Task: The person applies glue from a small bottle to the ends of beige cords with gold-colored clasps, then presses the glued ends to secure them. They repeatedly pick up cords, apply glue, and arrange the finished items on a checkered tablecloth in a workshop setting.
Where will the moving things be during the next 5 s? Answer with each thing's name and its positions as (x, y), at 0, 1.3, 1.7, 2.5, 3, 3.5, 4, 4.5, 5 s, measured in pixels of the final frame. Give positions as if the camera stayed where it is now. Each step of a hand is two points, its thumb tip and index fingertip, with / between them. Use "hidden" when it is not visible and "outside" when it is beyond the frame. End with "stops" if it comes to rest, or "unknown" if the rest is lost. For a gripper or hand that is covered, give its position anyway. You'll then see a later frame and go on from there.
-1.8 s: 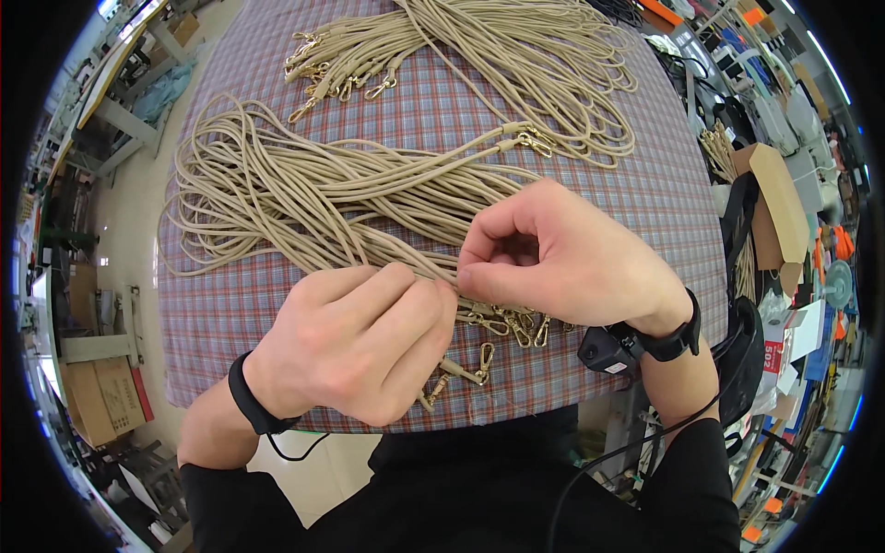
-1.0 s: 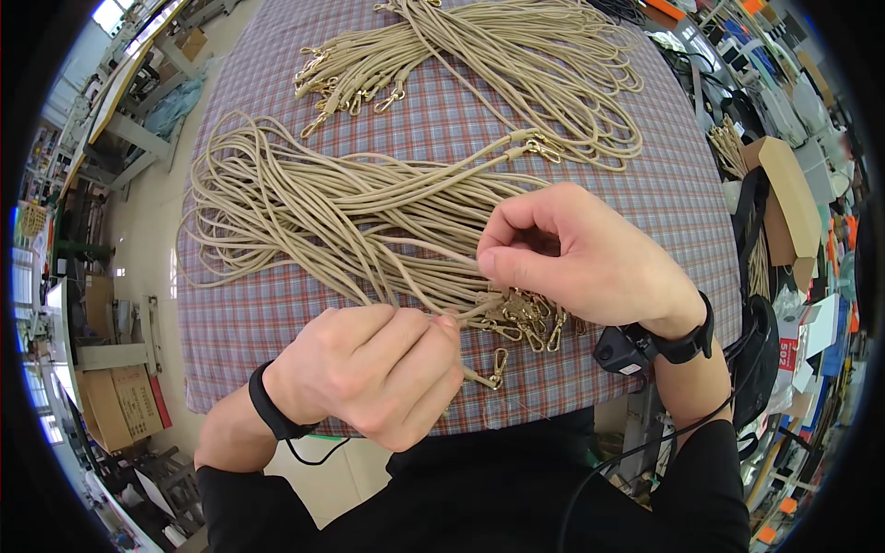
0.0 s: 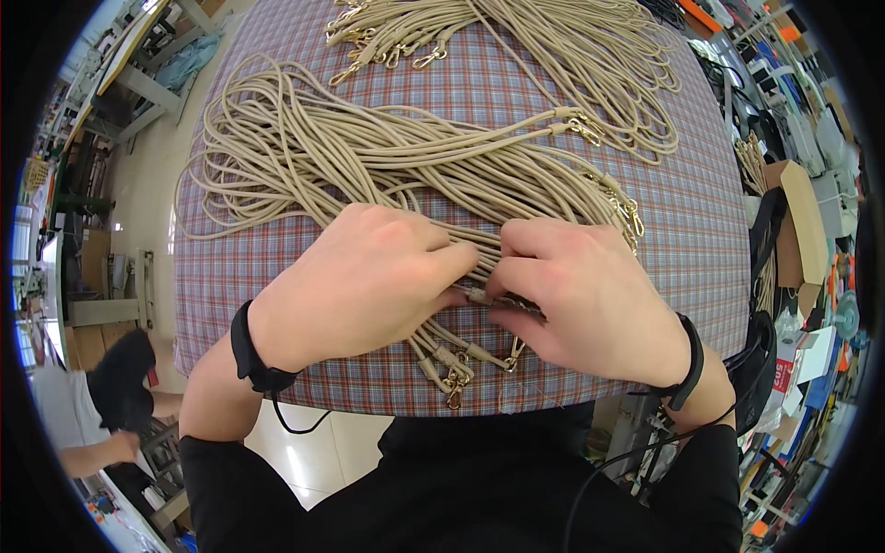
large bundle of beige cords with gold clasps: (371, 163) (376, 168) (383, 170) (399, 163) (409, 170) (398, 165) (391, 165) (361, 163) (367, 186)
left hand: (441, 309)/(440, 285) (445, 301)/(453, 281) (452, 325)/(451, 309) (444, 302)/(459, 276) (449, 327)/(468, 301) (458, 321)/(473, 299) (452, 307)/(454, 290) (456, 254)/(463, 238) (479, 262)/(490, 239)
right hand: (506, 309)/(518, 297) (553, 280)/(548, 266) (584, 323)/(587, 295) (590, 389)/(614, 364) (600, 378)/(615, 341) (556, 275)/(533, 256) (548, 263)/(536, 238) (534, 260)/(520, 245) (529, 257)/(534, 253)

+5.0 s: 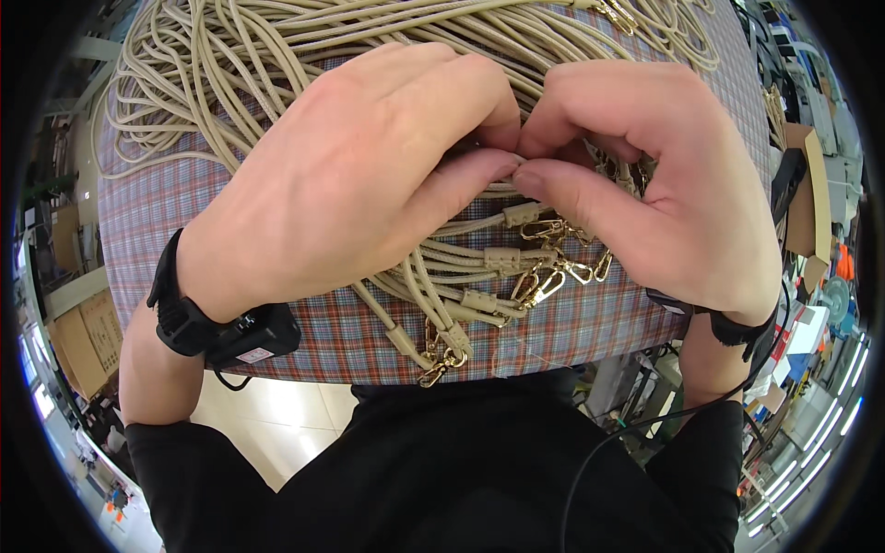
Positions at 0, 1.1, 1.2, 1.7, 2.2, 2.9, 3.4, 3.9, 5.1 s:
large bundle of beige cords with gold clasps: (290, 62) (282, 69) (285, 67) (285, 71) (366, 41) outside outside outside (348, 41)
left hand: (466, 168)/(485, 132) (452, 174)/(488, 121) (451, 193)/(491, 123) (433, 217)/(482, 124) (442, 307)/(461, 247) (542, 122)/(595, 98) (529, 73)/(596, 64) (491, 164)/(529, 148) unknown
right hand: (544, 163)/(553, 157) (555, 164)/(566, 143) (554, 184)/(559, 154) (545, 218)/(546, 192) (676, 158)/(671, 125) (610, 131)/(625, 142) (601, 132)/(595, 129) (599, 130)/(607, 128) (575, 127)/(598, 115)

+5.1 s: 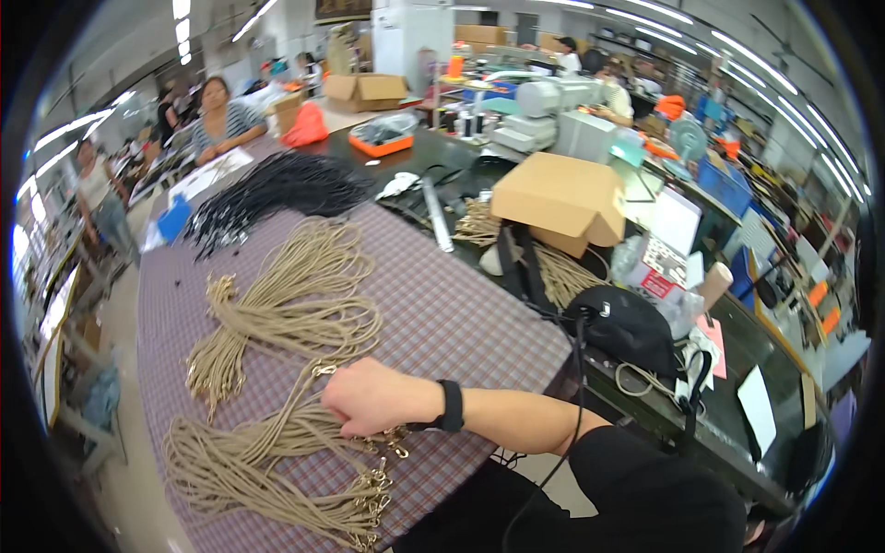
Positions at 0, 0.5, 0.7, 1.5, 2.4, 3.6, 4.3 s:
large bundle of beige cords with gold clasps: (263, 453) (270, 453) (271, 451) (241, 460) (244, 449) stops
left hand: (108, 485)/(102, 459) (157, 425)/(155, 409) (161, 434)/(157, 421) (327, 427)/(321, 413) (322, 444)/(317, 440) (324, 457)/(311, 451) (310, 445)/(307, 439)
right hand: (352, 426)/(356, 412) (353, 434)/(350, 415) (354, 428)/(352, 417) (350, 420)/(352, 412) (333, 411)/(337, 398) (347, 451)/(351, 439) (319, 437)/(322, 426)

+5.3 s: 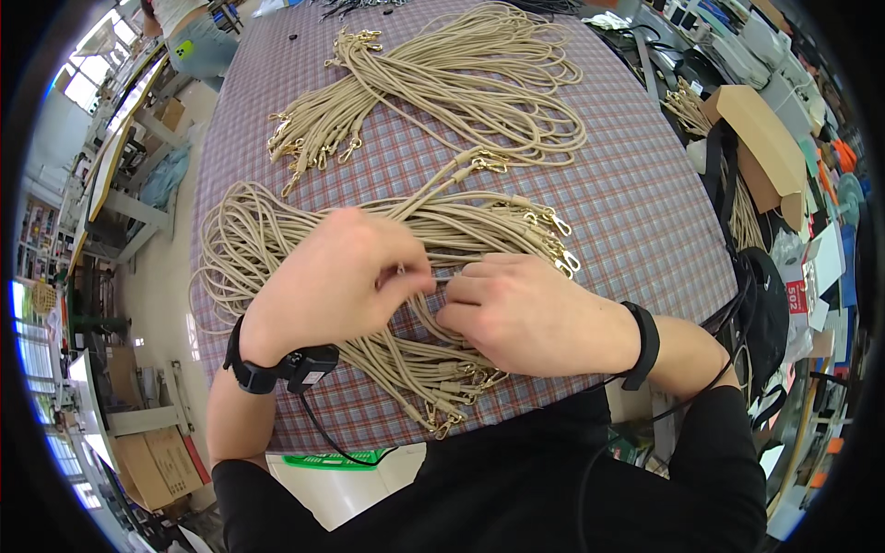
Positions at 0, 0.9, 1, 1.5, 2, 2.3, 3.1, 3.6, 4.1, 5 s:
large bundle of beige cords with gold clasps: (311, 235) (343, 246) (343, 244) (340, 254) (325, 253) (357, 267) (356, 387) (363, 436) (69, 277) (133, 174)
left hand: (417, 292)/(419, 282) (438, 290)/(427, 284) (440, 294)/(428, 287) (471, 260)/(484, 232) (445, 264)/(459, 251) (378, 276)/(389, 184) (338, 440)/(306, 391) (284, 450)/(270, 442) unknown
right hand: (471, 334)/(468, 324) (518, 223)/(530, 220) (523, 233)/(534, 228) (501, 230)/(508, 236) (484, 263)/(492, 267) (493, 247)/(513, 233) (505, 181)/(523, 170) (502, 165)/(522, 154) (508, 154)/(529, 143) (512, 162)/(532, 152)

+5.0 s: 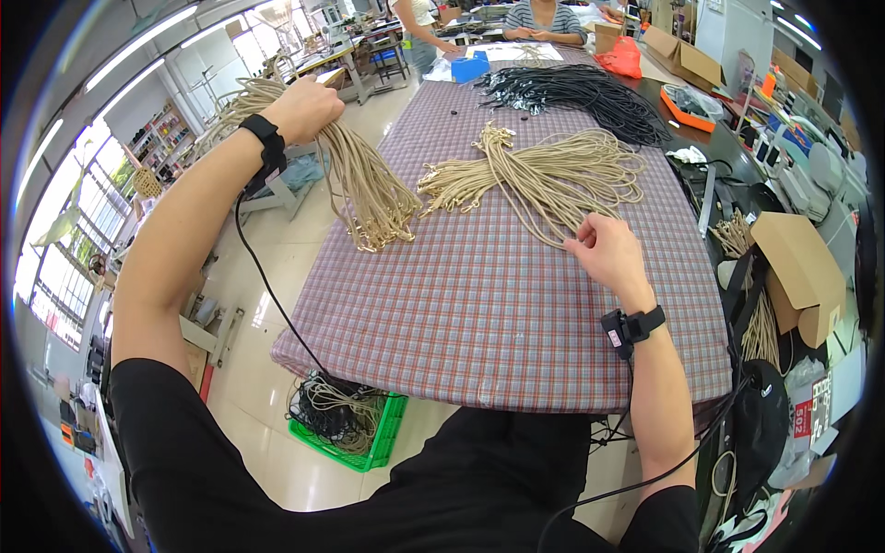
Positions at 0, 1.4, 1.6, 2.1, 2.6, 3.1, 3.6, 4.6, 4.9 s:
large bundle of beige cords with gold clasps: (339, 149) (336, 79) (318, 77) (325, 86) (350, 79) (381, 68) (546, 36) stops
left hand: (312, 121)/(315, 119) (308, 51)/(313, 46) (294, 54)/(296, 50) (299, 70)/(300, 66) (324, 65)/(322, 59) (350, 56)/(349, 54) (446, 82)/(430, 79) (495, 176)/(540, 154) (511, 194)/(554, 176)
right hand: (569, 244)/(585, 242) (562, 257)/(578, 253) (563, 258)/(578, 253) (563, 265)/(578, 258) (560, 272)/(575, 262) (548, 283)/(564, 271) (549, 276)/(567, 267) (556, 270)/(572, 264) (554, 271)/(572, 265)

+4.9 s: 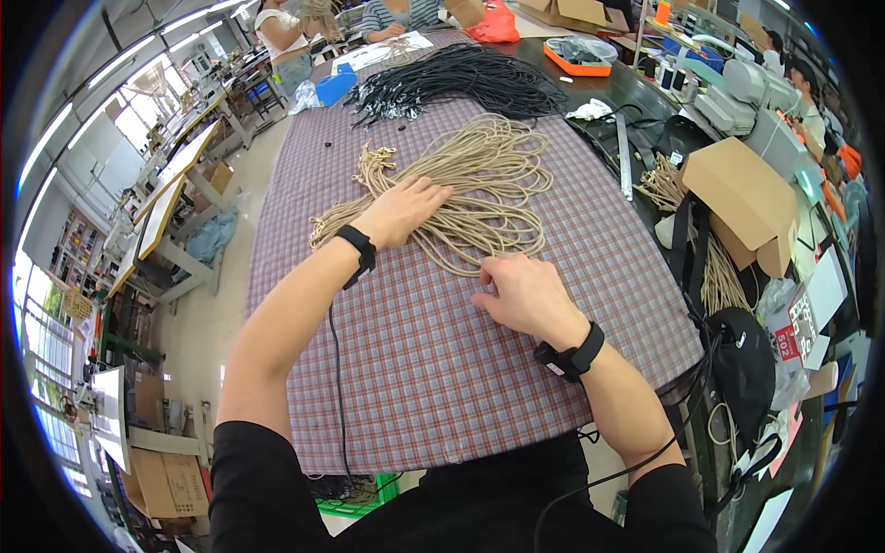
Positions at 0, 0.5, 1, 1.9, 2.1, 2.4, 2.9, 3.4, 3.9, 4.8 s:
small bundle of beige cords with gold clasps: (449, 221) (429, 223) (425, 220) (433, 207) (483, 230) (525, 175) (503, 109) outside outside (379, 331)
left hand: (406, 222)/(446, 189) (352, 195)/(388, 165) (371, 190)/(380, 184) (393, 237)/(382, 237) (450, 272)/(435, 273) (511, 262)/(495, 265) (568, 203)/(550, 142) outside/(568, 1) outside (281, 309)/(285, 318)
right hand: (476, 301)/(493, 287) (468, 307)/(484, 293) (471, 305)/(486, 291) (487, 248)/(453, 200) (509, 162)/(486, 175) (490, 91)/(502, 119) (393, 64)/(412, 88) outside (397, 137)/(410, 135) (436, 329)/(438, 310)

